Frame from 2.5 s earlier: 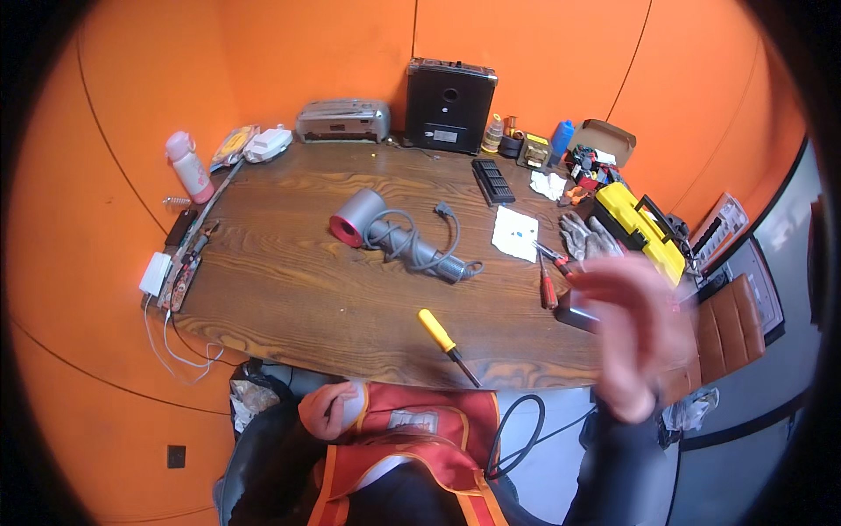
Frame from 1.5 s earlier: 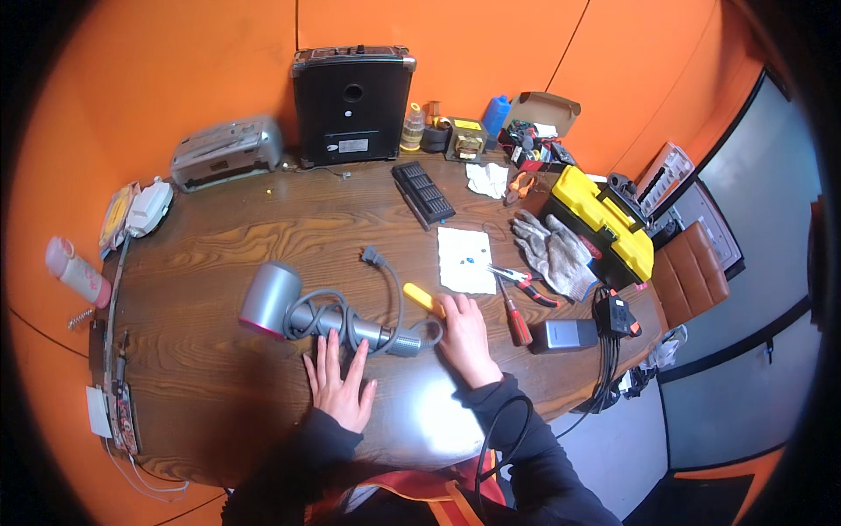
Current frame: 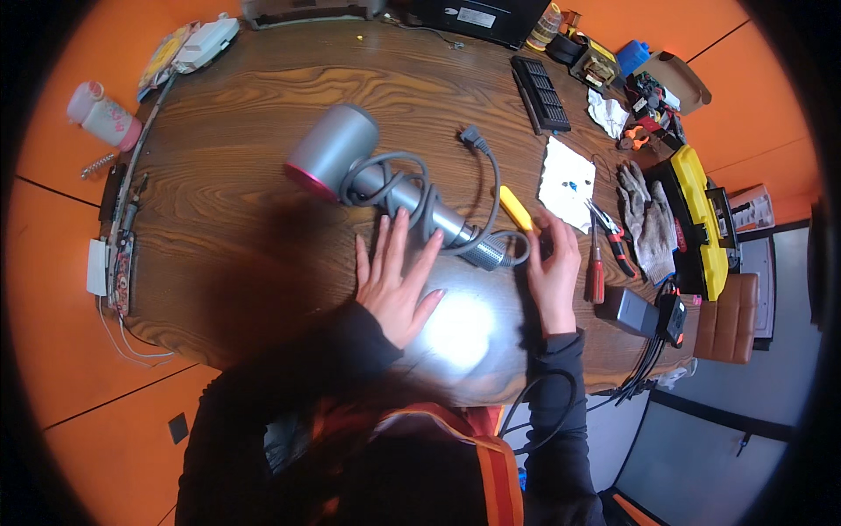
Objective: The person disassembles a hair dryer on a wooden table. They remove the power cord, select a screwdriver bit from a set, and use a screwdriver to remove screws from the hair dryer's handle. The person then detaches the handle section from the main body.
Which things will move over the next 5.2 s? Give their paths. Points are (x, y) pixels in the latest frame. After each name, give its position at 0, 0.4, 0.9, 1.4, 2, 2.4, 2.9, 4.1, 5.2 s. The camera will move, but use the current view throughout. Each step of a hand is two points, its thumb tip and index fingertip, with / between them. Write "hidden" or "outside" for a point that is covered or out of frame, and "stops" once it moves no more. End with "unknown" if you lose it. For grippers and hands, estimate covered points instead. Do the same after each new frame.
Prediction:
grey and pink hair dryer with cord: (390, 191) (389, 189) (358, 175) (409, 161) (456, 175) (463, 181) (442, 163) (416, 146) (452, 161)
left hand: (435, 293)/(438, 234) (430, 289)/(438, 269) (412, 240)/(423, 218) (435, 263)/(428, 233) (426, 284)/(432, 243) (431, 279)/(431, 230) (427, 266)/(425, 228) (410, 261)/(416, 222) (388, 274)/(414, 228)
right hand: (539, 231)/(545, 210) (479, 264)/(500, 212) (448, 298)/(458, 249) (469, 235)/(463, 214) (610, 34)/(608, 28) unknown

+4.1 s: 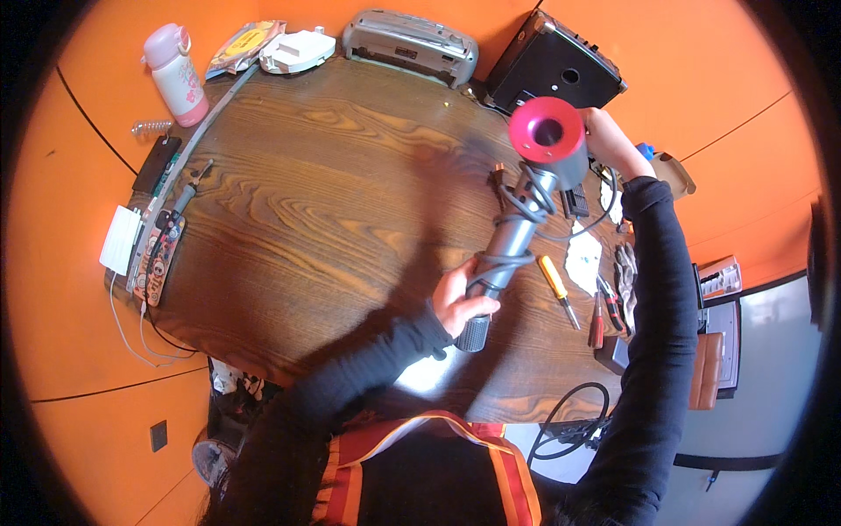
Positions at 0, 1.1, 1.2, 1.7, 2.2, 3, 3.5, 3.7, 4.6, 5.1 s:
grey and pink hair dryer with cord: (519, 221) (545, 238) (545, 226) (482, 187) (506, 205) (469, 178) (506, 228) (544, 242) (545, 262) (548, 255)
left hand: (493, 303)/(494, 274) (481, 311)/(495, 279) (480, 307)/(496, 271) (476, 269)/(467, 239) (477, 278)/(466, 248) (469, 263)/(466, 234) (476, 285)/(475, 266) (478, 302)/(487, 276) (486, 316)/(497, 296) (469, 308)/(495, 281)
right hand: (569, 132)/(562, 125) (602, 90)/(601, 87) (631, 120)/(632, 120) (586, 136)/(590, 128) (538, 106)/(536, 98) (591, 148)/(588, 150) (549, 68)/(549, 66) (593, 112)/(595, 111) (652, 87)/(637, 68) (616, 164)/(612, 163)

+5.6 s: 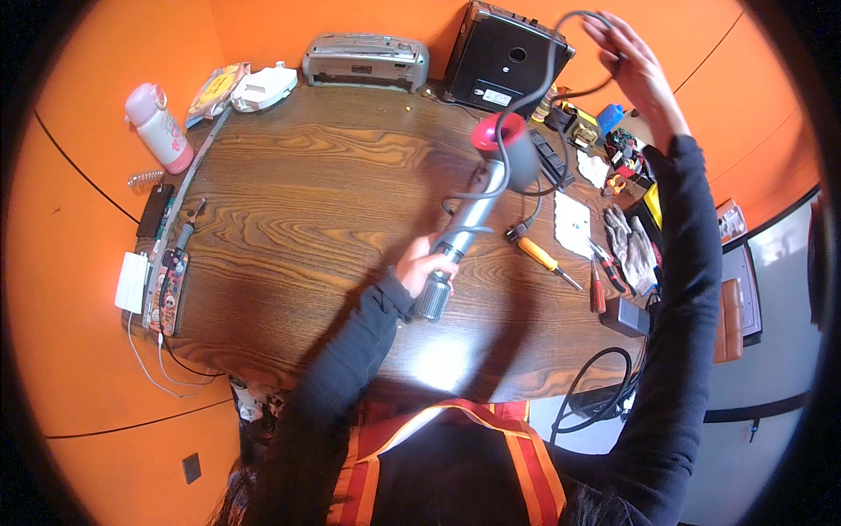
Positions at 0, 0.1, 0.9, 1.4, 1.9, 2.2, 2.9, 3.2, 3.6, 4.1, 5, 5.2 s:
grey and pink hair dryer with cord: (478, 204) (502, 215) (433, 170) (451, 199) (440, 181) (441, 186) (437, 193) (461, 211) (460, 177) (313, 165) (317, 182) (318, 177)
left hand: (452, 266)/(459, 245) (453, 280)/(465, 255) (438, 242)/(434, 224) (447, 251)/(436, 217) (433, 243)/(424, 185) (439, 250)/(423, 196) (437, 245)/(411, 236) (450, 257)/(428, 237) (433, 235)/(439, 219) (350, 192)/(349, 185) (377, 190)/(352, 179) (377, 181)/(348, 174)
right hand: (620, 33)/(600, 18) (588, 22)/(573, 12) (552, 144)/(550, 124) (459, 165)/(454, 153) (447, 120)/(438, 96) (442, 144)/(440, 111) (444, 142)/(441, 127) (441, 136)/(450, 132) (515, 149)/(503, 145) (533, 155)/(527, 142) (367, 376)/(365, 361) (366, 408)/(365, 396)

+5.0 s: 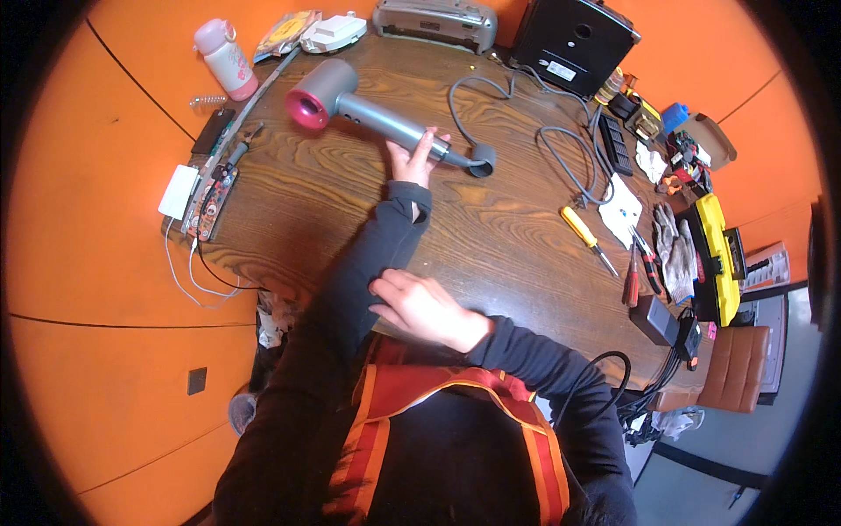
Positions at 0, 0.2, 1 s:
grey and pink hair dryer with cord: (372, 118) (375, 115) (401, 138)
left hand: (429, 134)/(408, 122) (431, 127)/(405, 117) (430, 164)/(419, 157)
right hand: (383, 308)/(384, 292) (371, 335)/(373, 323) (637, 451)/(641, 440)

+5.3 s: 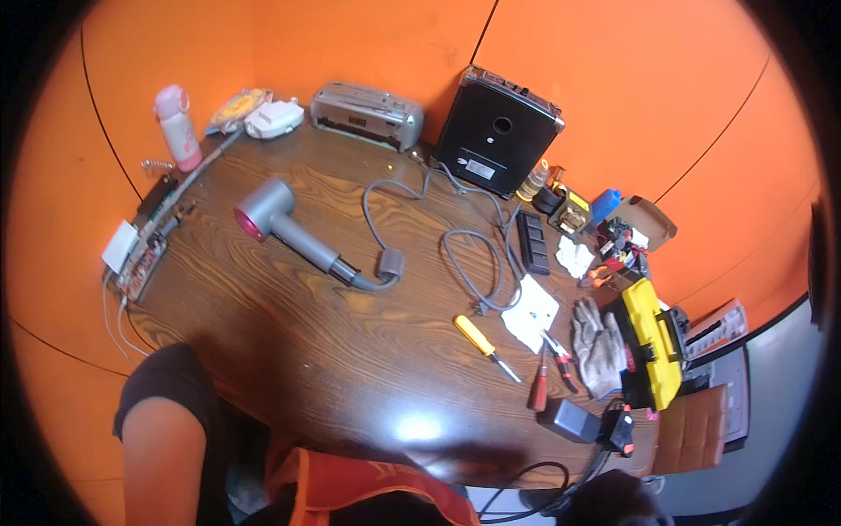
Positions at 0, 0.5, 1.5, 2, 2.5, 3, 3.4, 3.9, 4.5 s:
grey and pink hair dryer with cord: (294, 237) (294, 237) (294, 237) (321, 238) (355, 233) (373, 241) (358, 240) stops

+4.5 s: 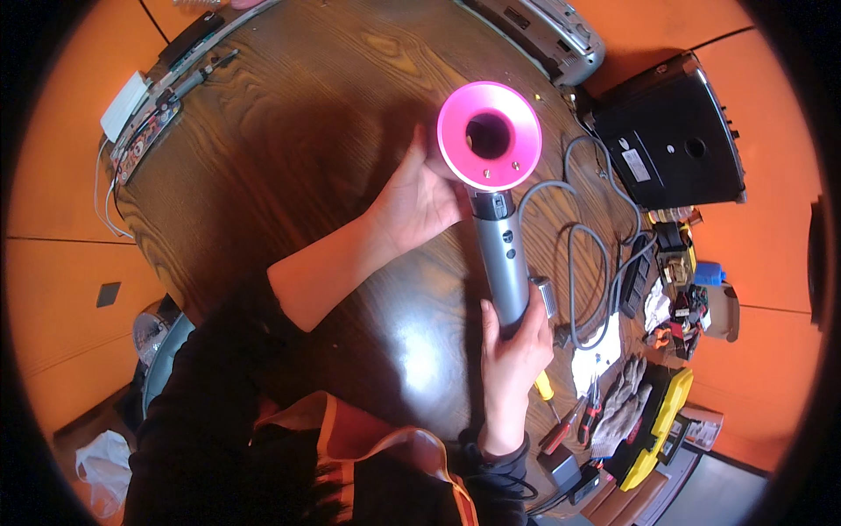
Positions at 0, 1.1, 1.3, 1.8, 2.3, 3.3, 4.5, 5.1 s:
grey and pink hair dryer with cord: (497, 230) (484, 201) (485, 197) (471, 185) (481, 193) (490, 212) (506, 233) (507, 218)
yellow-handled screwdriver: (545, 392) (545, 392) (545, 392) (545, 392) (545, 392) (545, 392) (520, 362) (520, 362)
black screwdriver bit case: (636, 277) (636, 277) (636, 277) (636, 277) (636, 277) (636, 277) (636, 277) (635, 257)
left hand: (419, 118)/(486, 129) (485, 181)/(491, 168) (481, 174)/(489, 163) (440, 138)/(485, 146) (467, 158)/(502, 162) (494, 197)/(503, 180) (476, 197)/(481, 186) (476, 204)/(480, 189)
right hand: (486, 303)/(531, 283) (481, 348)/(517, 333) (489, 346)/(523, 337) (500, 313)/(520, 293) (505, 336)/(537, 301) (434, 349)/(456, 334) (481, 391)/(489, 375) (613, 271)/(637, 268)

